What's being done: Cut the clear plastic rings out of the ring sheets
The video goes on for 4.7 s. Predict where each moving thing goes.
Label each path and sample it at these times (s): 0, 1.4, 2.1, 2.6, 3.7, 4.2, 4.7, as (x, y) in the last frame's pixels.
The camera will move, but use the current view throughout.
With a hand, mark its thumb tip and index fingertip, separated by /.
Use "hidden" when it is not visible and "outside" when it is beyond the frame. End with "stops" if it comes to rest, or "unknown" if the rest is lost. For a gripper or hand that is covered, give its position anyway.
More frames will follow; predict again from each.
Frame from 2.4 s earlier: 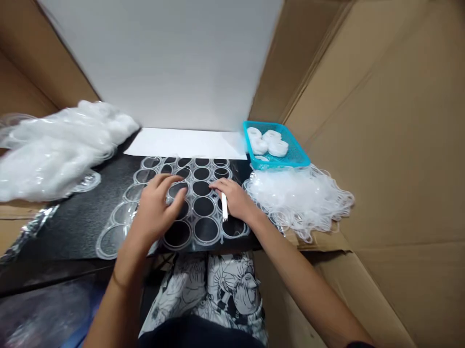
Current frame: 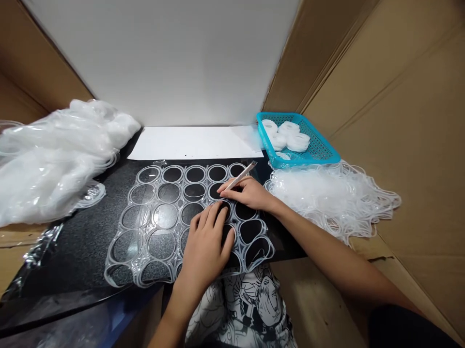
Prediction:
white pen-shaped cutting tool: (238, 178) hidden (261, 178) (258, 197) (266, 186) (252, 201) (253, 140)
left hand: (231, 228)/(230, 209) (227, 225)/(226, 210) (252, 225)/(250, 210) (256, 221)/(251, 208) (251, 230)/(249, 213) (251, 229)/(248, 213) (238, 242)/(240, 225)

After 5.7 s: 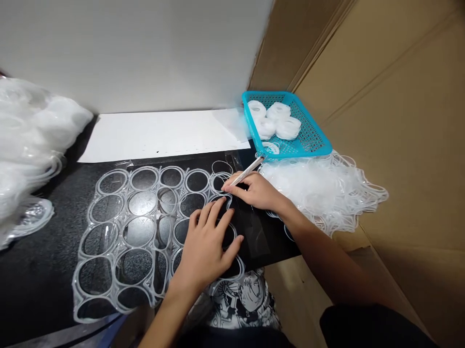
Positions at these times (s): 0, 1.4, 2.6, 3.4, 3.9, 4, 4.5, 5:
clear plastic ring sheet: (158, 240) (149, 232) (147, 236) (148, 237) (149, 238) (150, 238) (145, 236) (150, 236)
white pen-shaped cutting tool: (245, 173) (225, 162) (221, 155) (219, 166) (227, 179) (223, 176) (225, 166) (223, 176)
left hand: (238, 233)/(234, 211) (226, 231)/(226, 215) (233, 220)/(224, 205) (231, 220)/(223, 206) (239, 219)/(225, 204) (237, 220)/(225, 205) (234, 218)/(223, 201) (216, 228)/(212, 209)
right hand: (225, 187)/(221, 191) (205, 178)/(202, 183) (204, 174)/(201, 179) (209, 189)/(207, 194) (212, 193)/(206, 200) (209, 192)/(203, 198) (204, 175)/(200, 177) (201, 191)/(198, 192)

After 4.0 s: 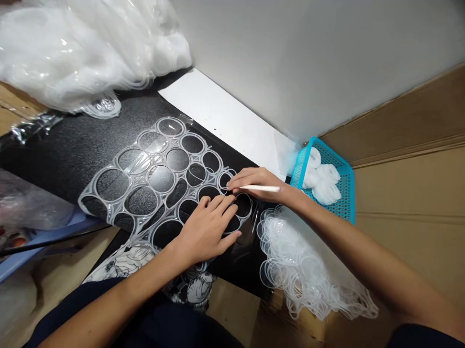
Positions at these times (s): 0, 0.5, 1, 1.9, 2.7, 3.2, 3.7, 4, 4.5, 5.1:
white pen-shaped cutting tool: (258, 189) (265, 182) (256, 188) (237, 202) (246, 161) (260, 170) (237, 165) (235, 169) (231, 171) (231, 158)
left hand: (239, 229)/(235, 210) (239, 226)/(238, 205) (220, 222)/(225, 204) (224, 217)/(227, 197) (204, 208)/(213, 192) (195, 195)/(203, 180) (196, 194)/(204, 179) (196, 194)/(204, 179) (195, 194)/(201, 185) (197, 192)/(190, 190)
right hand: (236, 191)/(228, 192) (243, 175)/(238, 174) (230, 185)/(226, 183) (231, 186)/(223, 183) (224, 152)/(218, 154) (232, 152)/(227, 150) (211, 160)/(206, 160) (209, 164)/(203, 163) (209, 162)/(203, 162) (208, 158)/(202, 158)

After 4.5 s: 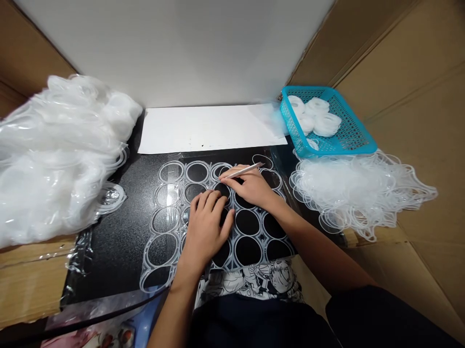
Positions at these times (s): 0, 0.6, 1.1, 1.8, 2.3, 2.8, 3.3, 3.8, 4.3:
white pen-shaped cutting tool: (243, 171) (236, 162) (237, 165) (234, 189) (226, 159) (238, 164) (232, 179) (255, 140) (394, 84)
small clear plastic ring: hidden hidden hidden hidden (220, 166) (221, 171) (222, 171) (224, 165) (339, 122)
left hand: (231, 210)/(230, 200) (232, 208)/(225, 210) (230, 204)/(223, 212) (237, 210)/(229, 193) (236, 211)/(229, 198) (241, 209)/(230, 191) (241, 209)/(230, 191) (231, 207)/(225, 190) (234, 187)/(221, 167)
right hand: (222, 178)/(217, 181) (219, 175)/(214, 179) (219, 179)/(215, 182) (221, 184)/(213, 185) (215, 166)/(211, 169) (220, 179)/(217, 183) (220, 177)/(214, 180) (232, 156)/(229, 161) (345, 112)/(341, 118)

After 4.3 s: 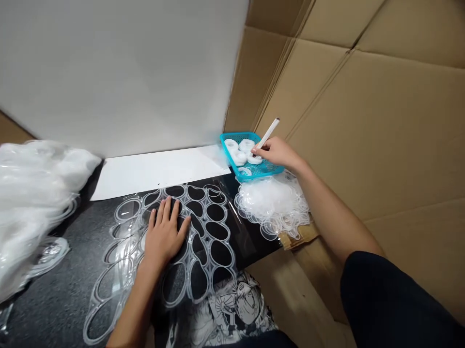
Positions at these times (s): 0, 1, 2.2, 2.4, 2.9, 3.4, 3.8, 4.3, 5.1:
clear plastic ring sheet: (166, 251) (168, 242) (183, 205) stops
white pen-shaped cutting tool: (266, 136) (250, 162) (254, 164) (251, 169) (248, 168) (252, 163) (256, 160) (249, 168) (252, 167)
small clear plastic ring: (251, 158) (245, 171) stops
left hand: (188, 217)/(177, 201) (184, 205)/(178, 196) (246, 162)/(247, 163) (242, 161)/(245, 162) (243, 165)/(247, 165) (240, 168)/(246, 163) (239, 167)/(247, 162) (237, 163)/(247, 161) (238, 162)/(247, 162)
right hand: (249, 152)/(251, 155) (251, 164)/(250, 164) (250, 164)/(251, 162) (250, 167)/(249, 166) (252, 168)/(248, 166) (255, 159)/(252, 157) (258, 156)/(257, 153) (252, 166)/(250, 165) (250, 165)/(252, 164)

